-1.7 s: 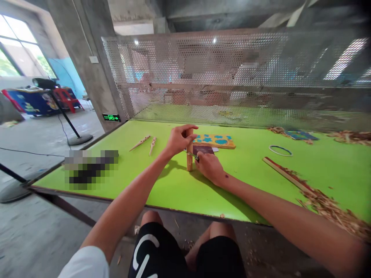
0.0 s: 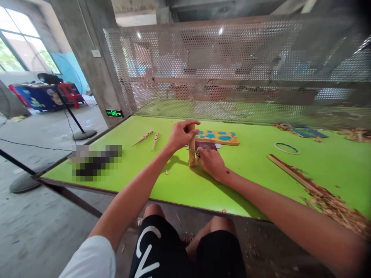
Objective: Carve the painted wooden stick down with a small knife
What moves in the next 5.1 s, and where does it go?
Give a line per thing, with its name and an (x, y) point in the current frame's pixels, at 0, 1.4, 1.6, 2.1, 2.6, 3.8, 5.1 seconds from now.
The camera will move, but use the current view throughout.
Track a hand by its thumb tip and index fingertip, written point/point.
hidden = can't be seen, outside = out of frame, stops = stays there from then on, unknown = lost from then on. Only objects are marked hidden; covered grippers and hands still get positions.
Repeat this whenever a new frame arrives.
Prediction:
small carving knife: (198, 154) (196, 156) (197, 159) (198, 156) (198, 161) (199, 160) (198, 155)
left hand: (199, 131)/(200, 125) (197, 131)/(199, 125) (194, 130)/(196, 125) (195, 130)/(196, 125) (191, 130)/(193, 125) (191, 129)/(190, 125) (198, 121)/(193, 125)
right hand: (199, 155)/(200, 154) (201, 157)/(200, 157) (201, 159)/(200, 161) (200, 157)/(201, 156) (201, 160)/(201, 163) (202, 161)/(202, 162) (203, 156)/(203, 156)

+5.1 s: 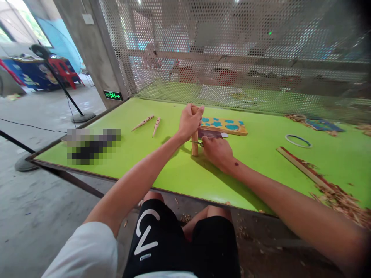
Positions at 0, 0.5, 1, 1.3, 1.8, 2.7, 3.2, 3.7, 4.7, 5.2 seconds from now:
small carving knife: (202, 143) (209, 152) (206, 151) (204, 145) (212, 152) (210, 153) (199, 149) (204, 151) (203, 156) (200, 150)
left hand: (205, 105)/(199, 110) (201, 105)/(194, 110) (203, 105)/(199, 107) (206, 105)/(201, 109) (198, 104)/(191, 111) (199, 105)/(191, 111) (200, 106)/(192, 111) (202, 106)/(195, 110) (200, 105)/(191, 111) (200, 104)/(196, 110)
right hand: (207, 145)/(206, 145) (210, 151)/(211, 152) (208, 150)/(210, 153) (206, 146)/(207, 146) (213, 152)/(215, 153) (211, 153)/(213, 154) (199, 149)/(203, 152) (209, 152)/(208, 153) (211, 155)/(210, 158) (205, 151)/(204, 152)

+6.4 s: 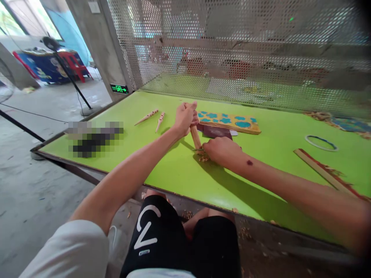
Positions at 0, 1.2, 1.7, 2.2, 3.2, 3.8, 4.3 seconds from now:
thick wooden stick: (193, 130) (207, 137) (205, 119) (204, 105) (209, 135) stops
small carving knife: (203, 150) (246, 125) (232, 139) (227, 139) (221, 133) (216, 128) (215, 131)
left hand: (199, 102)/(191, 108) (209, 127)/(209, 116) (202, 111)/(199, 107) (211, 125)/(208, 125) (221, 108)/(223, 105) (226, 114)/(226, 106) (223, 111)/(223, 105)
right hand: (208, 152)/(209, 154) (240, 126)/(239, 131) (216, 133)/(219, 142) (214, 137)/(220, 147) (217, 133)/(215, 136) (215, 127)/(217, 129) (215, 131)/(213, 132)

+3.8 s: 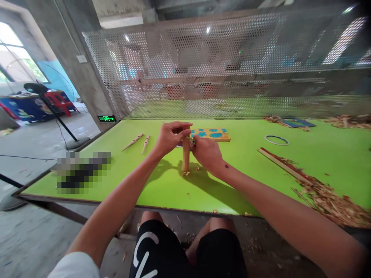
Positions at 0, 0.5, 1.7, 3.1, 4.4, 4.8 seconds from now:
small carving knife: (192, 143) (193, 145) (193, 144) (193, 144) (191, 162) (190, 145)
left hand: (193, 132)/(193, 126) (191, 130)/(191, 125) (192, 130)/(191, 126) (188, 126)/(190, 126) stops
right hand: (191, 142)/(194, 143) (192, 145)/(192, 146) (191, 145)/(191, 146) (192, 144)/(192, 145) (194, 160)/(194, 161) (192, 145)/(192, 145)

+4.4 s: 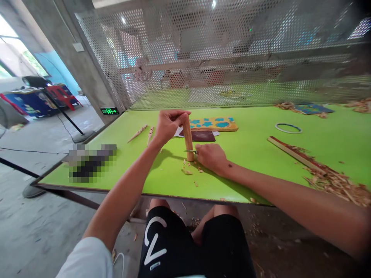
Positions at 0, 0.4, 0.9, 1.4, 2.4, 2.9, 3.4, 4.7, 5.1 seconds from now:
small carving knife: (196, 152) (196, 135) (196, 151) (197, 132) (196, 144) (192, 141) (196, 148) (195, 151) (193, 143)
left hand: (192, 114)/(191, 114) (194, 115)/(194, 115) (191, 115)/(192, 115) (197, 116)/(196, 115) (187, 114)/(187, 114) (191, 116)/(191, 115) (186, 115)/(186, 115) (182, 115)/(182, 115) (186, 114)/(185, 116)
right hand: (199, 151)/(199, 151) (197, 135)/(198, 135) (199, 150)/(199, 150) (195, 131)/(198, 132) (198, 146)/(198, 144) (194, 144)/(195, 142) (198, 148)/(198, 146) (197, 152)/(199, 152) (194, 144)/(195, 143)

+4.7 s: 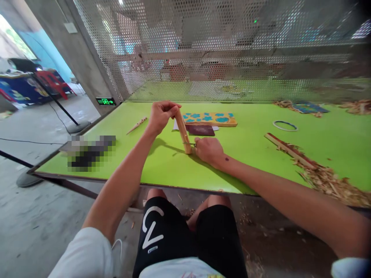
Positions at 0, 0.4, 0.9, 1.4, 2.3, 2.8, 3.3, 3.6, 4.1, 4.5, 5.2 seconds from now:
thick wooden stick: (183, 130) (186, 132) (183, 132) (181, 130) (180, 128) (179, 127) (183, 129) (179, 128) (181, 130) (181, 129) (175, 129)
small carving knife: (194, 144) (192, 136) (196, 145) (188, 143) (192, 138) (190, 143) (189, 134) (191, 145) (189, 138) (191, 142) (192, 144)
left hand: (184, 107)/(183, 108) (188, 107)/(187, 109) (183, 108)/(181, 109) (178, 95)/(177, 112) (177, 101)/(177, 107) (176, 100)/(175, 107) (185, 103)/(184, 107) (178, 99)/(176, 107) (179, 99)/(176, 106) (182, 100)/(178, 106) (173, 99)/(169, 108)
right hand: (196, 145)/(197, 146) (193, 138)/(195, 136) (199, 147)/(199, 147) (190, 145)/(192, 146) (194, 138)/(195, 138) (193, 144)/(194, 145) (193, 135)/(193, 136) (194, 145)/(195, 146) (191, 138)/(192, 139) (192, 143)/(193, 142) (193, 144)/(194, 144)

